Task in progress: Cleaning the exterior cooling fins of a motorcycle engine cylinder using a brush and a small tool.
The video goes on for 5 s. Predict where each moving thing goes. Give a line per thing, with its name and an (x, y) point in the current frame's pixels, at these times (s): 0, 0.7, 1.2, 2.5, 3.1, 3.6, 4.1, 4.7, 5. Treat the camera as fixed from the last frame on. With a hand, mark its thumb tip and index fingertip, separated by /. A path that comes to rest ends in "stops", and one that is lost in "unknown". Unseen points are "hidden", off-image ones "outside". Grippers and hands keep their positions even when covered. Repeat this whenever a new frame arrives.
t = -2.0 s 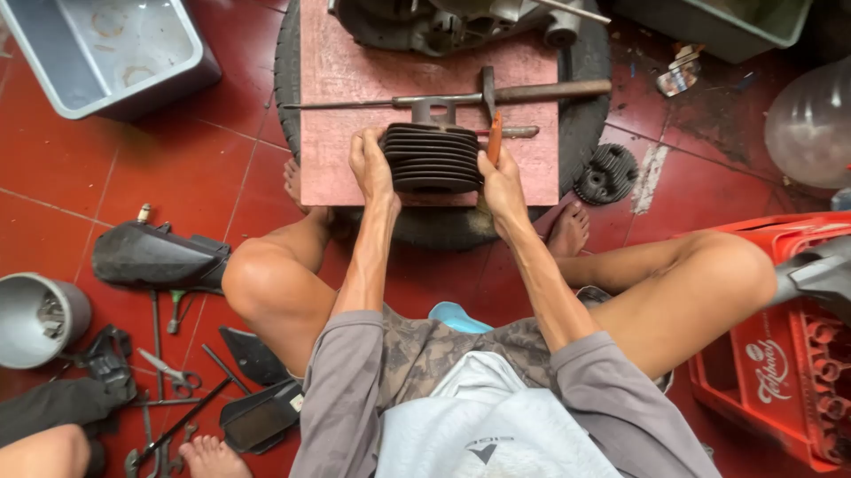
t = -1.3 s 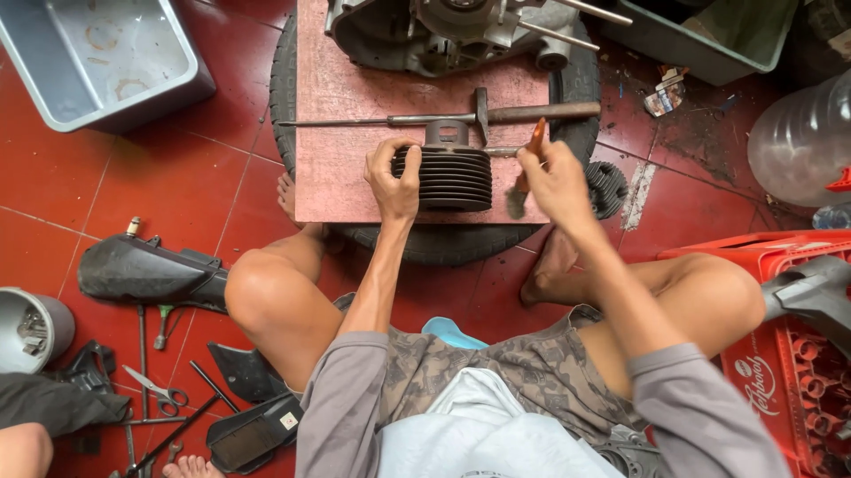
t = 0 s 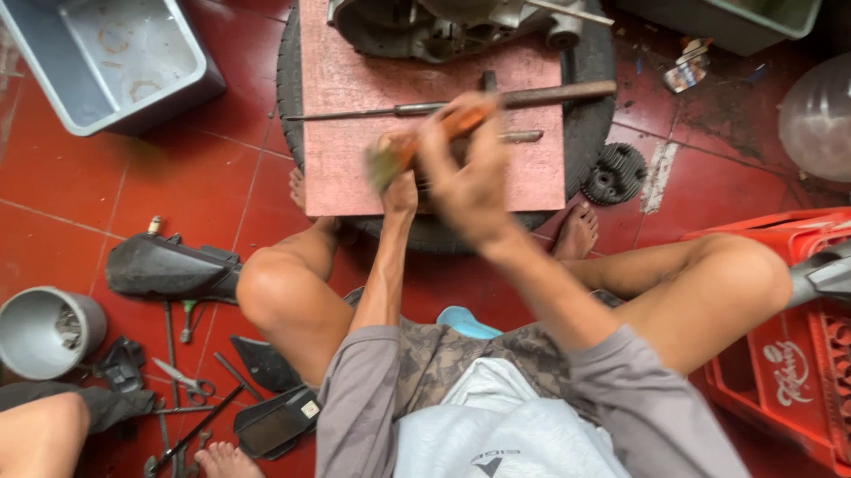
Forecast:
dark finned engine cylinder: (425, 179) (447, 167) (449, 169) (450, 169) (451, 168) (454, 167) (441, 169) (462, 169) (457, 173)
orange-handled paintbrush: (428, 138) (560, 158) (562, 147) (553, 135) (552, 155) (522, 151) (441, 130) (494, 112) (453, 86)
right hand: (428, 124)/(437, 111) (581, 142)/(601, 135) (588, 135)/(611, 136) (584, 124)/(596, 122) (576, 146)/(591, 147) (515, 136)/(518, 137) (458, 135)/(462, 131) (495, 107)/(499, 98) (440, 81)/(439, 78)

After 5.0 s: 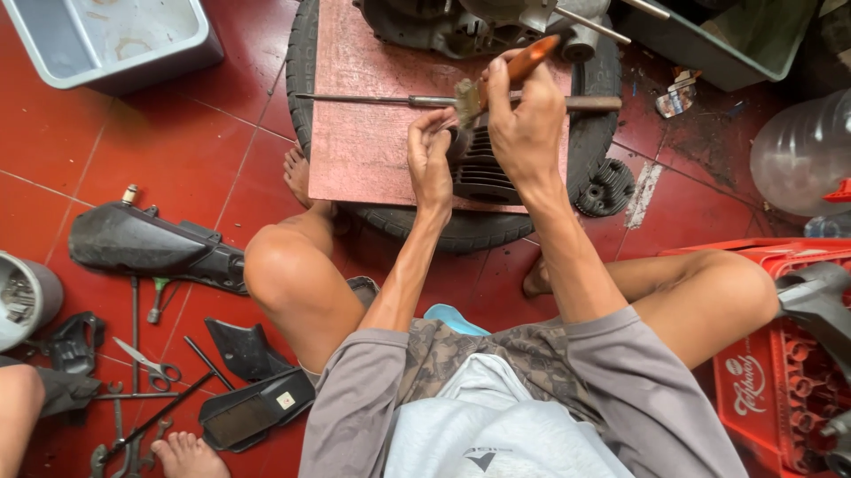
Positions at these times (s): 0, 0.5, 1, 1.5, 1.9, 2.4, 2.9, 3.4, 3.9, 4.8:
orange-handled paintbrush: (505, 73) (504, 85) (529, 112) (573, 100) (529, 107) (558, 121) (559, 102) (589, 133) (582, 157) (569, 166)
left hand: (448, 134)/(444, 112) (453, 140)/(439, 112) (452, 141)/(443, 114) (427, 125)/(436, 115) (446, 114)/(438, 115) (471, 123)/(449, 120) (432, 118)/(432, 115) (453, 115)/(442, 118) (468, 131)/(465, 135) (474, 134)/(481, 138)
right hand: (495, 66)/(492, 64) (494, 74)/(495, 79) (530, 95)/(528, 92) (572, 81)/(566, 83) (537, 96)/(532, 95) (550, 111)/(547, 110) (553, 101)/(555, 85) (579, 128)/(585, 122) (590, 149)/(588, 149) (565, 158)/(563, 162)

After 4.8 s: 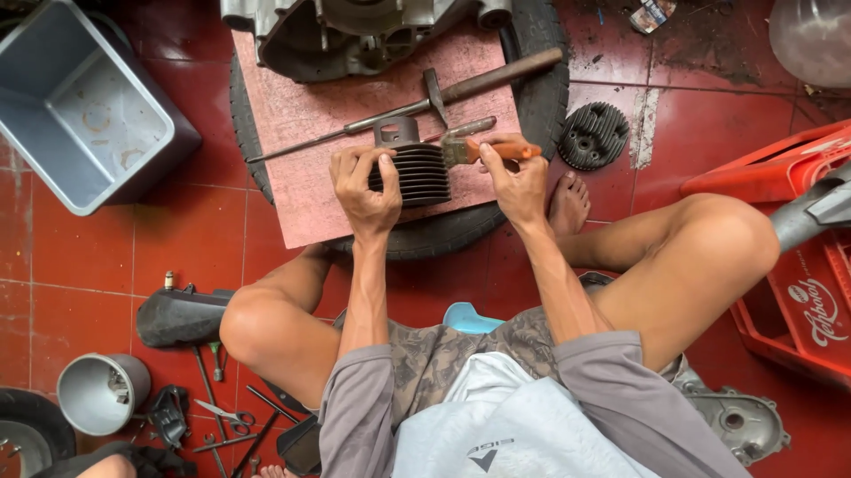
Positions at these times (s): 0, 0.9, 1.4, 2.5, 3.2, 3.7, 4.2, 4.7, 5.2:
dark finned engine cylinder: (414, 171) (394, 179) (378, 186) (394, 182) (399, 180) (398, 178) (402, 172) (403, 182) (403, 181)
orange-handled paintbrush: (488, 151) (484, 194) (348, 97) (446, 108) (480, 120) (480, 109) (420, 112) (432, 129) (423, 166)
left hand: (385, 155)/(395, 155) (356, 162)/(350, 141) (360, 183)/(319, 171) (373, 184)/(360, 161) (372, 180)/(363, 159) (373, 178)/(362, 156) (359, 162)/(338, 148) (354, 153)/(338, 158) (360, 161)/(347, 162)
right hand: (481, 146)/(482, 150) (475, 178)/(479, 177) (338, 100)/(347, 89) (446, 95)/(456, 101) (480, 110)/(489, 109) (475, 94)/(485, 99) (390, 133)/(404, 132) (391, 129)/(416, 144) (409, 186)/(432, 187)

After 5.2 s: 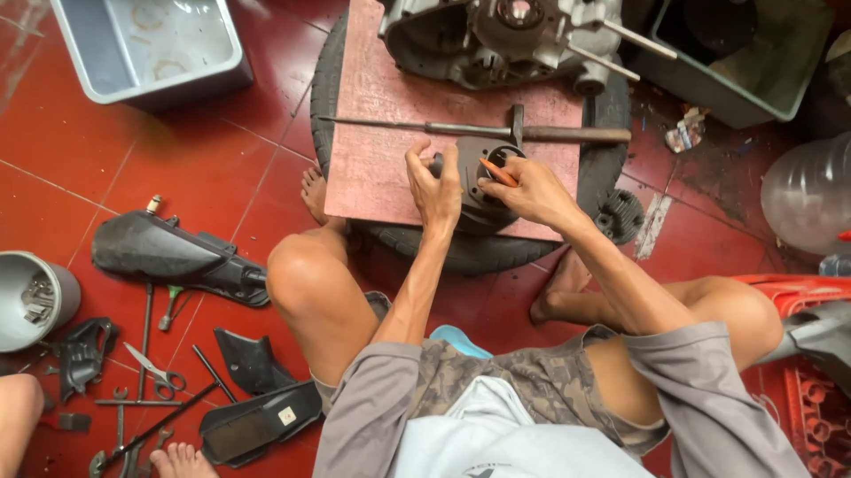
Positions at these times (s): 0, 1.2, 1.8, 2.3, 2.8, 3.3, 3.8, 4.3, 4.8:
dark finned engine cylinder: (481, 183) (491, 179) (496, 177) (497, 180) (499, 178) (495, 178) (496, 180) (486, 186) (482, 180)
orange-handled paintbrush: (504, 177) (559, 219) (599, 184) (558, 238) (545, 255) (550, 249) (628, 203) (510, 124) (493, 99)
left hand: (454, 149)/(432, 144) (497, 150)/(502, 142) (475, 144)/(466, 128) (472, 149)/(467, 131) (473, 145)/(468, 128) (473, 148)/(466, 131) (455, 151)/(448, 128) (417, 152)/(435, 147) (408, 152)/(429, 145)
right hand: (483, 190)/(503, 199) (576, 214)/(558, 196) (623, 171)/(595, 166) (577, 233)/(557, 239) (562, 239)/(538, 244) (566, 234)/(544, 236) (644, 189)/(617, 197) (487, 115)/(483, 126) (476, 95)/(484, 106)

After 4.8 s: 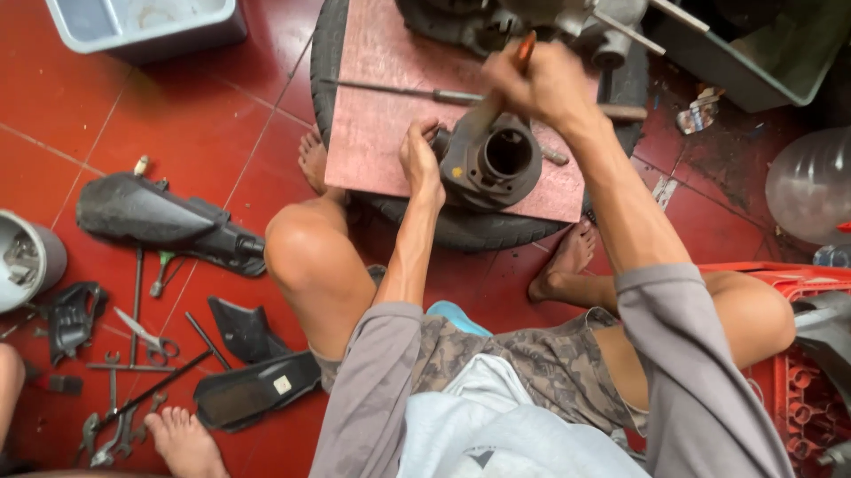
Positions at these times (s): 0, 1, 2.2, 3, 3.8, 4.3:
dark finned engine cylinder: (492, 161) (506, 159) (530, 169) (576, 150) (537, 165) (532, 174)
orange-handled paintbrush: (511, 74) (451, 172) (562, 204) (575, 183) (531, 200) (634, 120)
left hand: (417, 127)/(439, 122) (409, 124)/(432, 121) (504, 121)/(488, 146) (524, 121)/(522, 104) (483, 146)/(502, 135) (477, 149)/(489, 126)
right hand: (493, 69)/(501, 82) (440, 171)/(441, 165) (573, 150)/(560, 154) (518, 189)/(555, 160) (480, 211)/(505, 182) (649, 70)/(608, 83)

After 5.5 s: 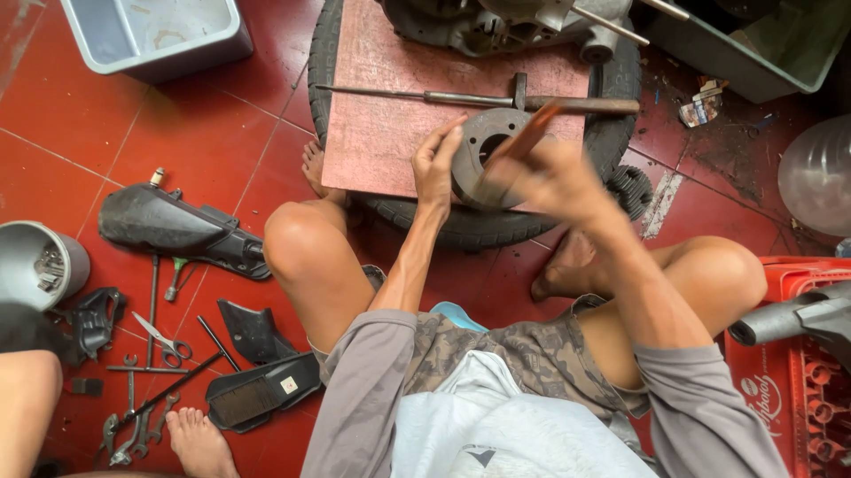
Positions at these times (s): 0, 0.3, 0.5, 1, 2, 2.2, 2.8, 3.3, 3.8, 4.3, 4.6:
dark finned engine cylinder: (493, 157) (496, 157) (496, 157) (496, 157) (496, 157) (496, 157) (496, 157) (496, 157) (496, 157) (512, 152) (510, 152)
orange-handled paintbrush: (517, 149) (549, 80) (484, 89) (533, 47) (433, 163) (510, 80) (413, 120) (495, 51) (596, 100) (619, 127) (567, 239)
left hand: (461, 128)/(464, 115) (437, 116)/(427, 122) (397, 107)/(405, 106) (358, 118)/(364, 77) (367, 123)/(378, 83) (355, 120)/(363, 83) (350, 126)/(352, 90) (352, 125)/(354, 88) (466, 115)/(467, 89) (478, 120)/(487, 102) (475, 117)/(485, 101)
right hand: (496, 168)/(499, 167) (523, 92)/(536, 87) (471, 102)/(476, 84) (524, 64)/(521, 57) (426, 172)/(434, 175) (500, 81)/(490, 92) (413, 149)/(418, 136) (482, 68)/(500, 60) (579, 119)/(579, 119) (582, 132)/(581, 135) (553, 220)/(558, 218)

